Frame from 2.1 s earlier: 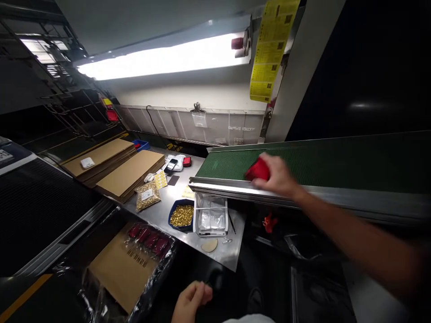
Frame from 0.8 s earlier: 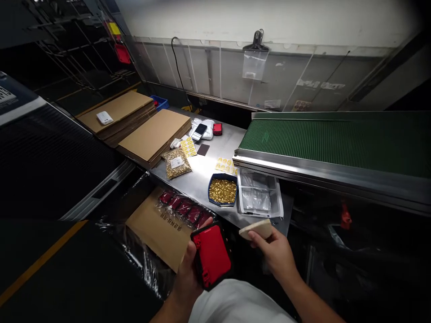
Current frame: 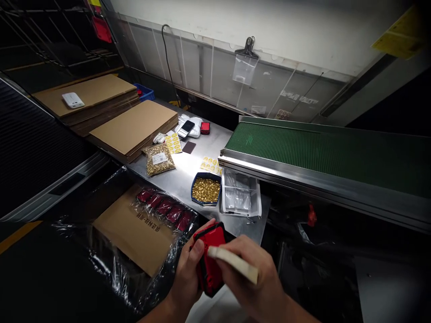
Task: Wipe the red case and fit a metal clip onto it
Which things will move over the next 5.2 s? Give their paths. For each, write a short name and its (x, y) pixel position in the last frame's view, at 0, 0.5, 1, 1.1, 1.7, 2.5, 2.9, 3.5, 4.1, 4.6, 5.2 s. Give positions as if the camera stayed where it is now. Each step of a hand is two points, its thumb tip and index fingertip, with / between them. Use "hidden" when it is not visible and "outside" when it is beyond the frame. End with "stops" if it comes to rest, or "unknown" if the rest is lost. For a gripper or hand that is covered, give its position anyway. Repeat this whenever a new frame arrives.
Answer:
red and black plastic case: (212, 258) (208, 262) (202, 270) (201, 273) (190, 269) (179, 298) (197, 301) (244, 245) (264, 234) (244, 233) (207, 260)
round beige wiping pad: (233, 263) (257, 246) (222, 269) (218, 285) (228, 237) (232, 219) stops
left hand: (199, 239)/(209, 224) (186, 234)/(206, 222) (177, 240)/(205, 225) (178, 241)/(205, 227) (164, 242)/(198, 233) outside/(154, 253) outside/(170, 260) (228, 254)/(223, 216) (239, 227)/(248, 211) (230, 260)/(229, 202) (214, 311)/(211, 215)
right hand: (223, 267)/(220, 261) (241, 247)/(245, 239) (208, 281)/(202, 270) (205, 283)/(200, 273) unknown

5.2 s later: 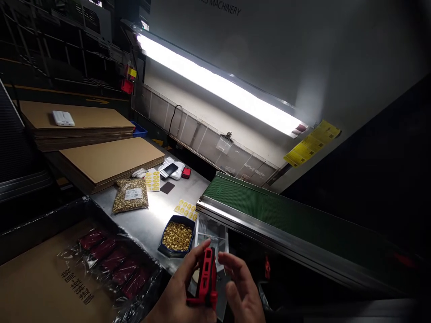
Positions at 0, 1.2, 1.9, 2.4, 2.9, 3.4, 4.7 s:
red and black plastic case: (206, 278) (222, 317) outside outside outside outside outside
small silver metal clip: (218, 279) (218, 279) (218, 279) (218, 279) (218, 279) (222, 288) (219, 285)
left hand: (215, 309)/(207, 246) outside/(212, 270) (196, 303)/(197, 294) (180, 305)/(206, 278) (172, 305)/(183, 286) (158, 309)/(183, 291) (160, 317)/(175, 300)
right hand: (228, 290)/(221, 259) outside/(224, 276) outside/(228, 286) (230, 297)/outside (216, 287)/(217, 279) (218, 292)/(222, 285) (220, 290)/(222, 289)

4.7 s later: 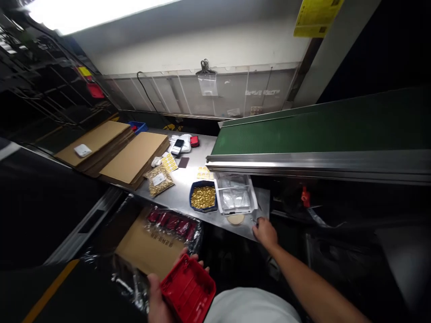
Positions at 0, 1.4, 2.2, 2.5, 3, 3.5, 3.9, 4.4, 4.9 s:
red and black plastic case: (188, 290) (188, 290) (199, 300) (205, 305) (204, 316) (204, 318) (205, 311) stops
small silver metal clip: (256, 221) (180, 279) (181, 279) (182, 281) (181, 283) (176, 289) (182, 280) stops
left hand: (164, 266)/(186, 250) (158, 266)/(186, 245) (168, 261)/(198, 246) (172, 261)/(203, 246) (178, 260)/(210, 266) (182, 259)/(201, 271) (182, 256)/(206, 268) (185, 254)/(212, 259) (185, 255)/(205, 267)
right hand: (256, 224)/(260, 223) (188, 286)/(183, 293) (197, 283)/(189, 282) (197, 284)/(183, 282) (197, 282)/(186, 277) (195, 288)/(187, 284) (199, 280)/(190, 273) stops

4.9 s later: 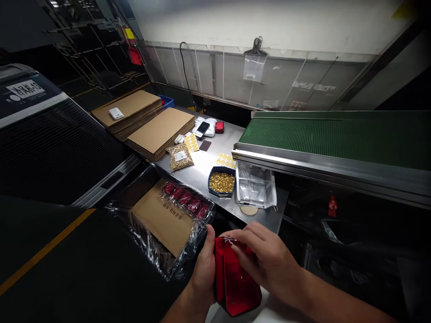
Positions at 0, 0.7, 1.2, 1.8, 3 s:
red and black plastic case: (238, 277) (249, 251) (246, 255) (250, 237) (274, 214)
small silver metal clip: (229, 241) (252, 211) (258, 207) (265, 203) (277, 189)
left hand: (214, 226)/(236, 240) (227, 236)/(234, 225) (244, 255)/(239, 242) (250, 254)/(245, 242) (269, 198)/(275, 204)
right hand: (239, 249)/(229, 242) (258, 206)/(254, 222) unknown

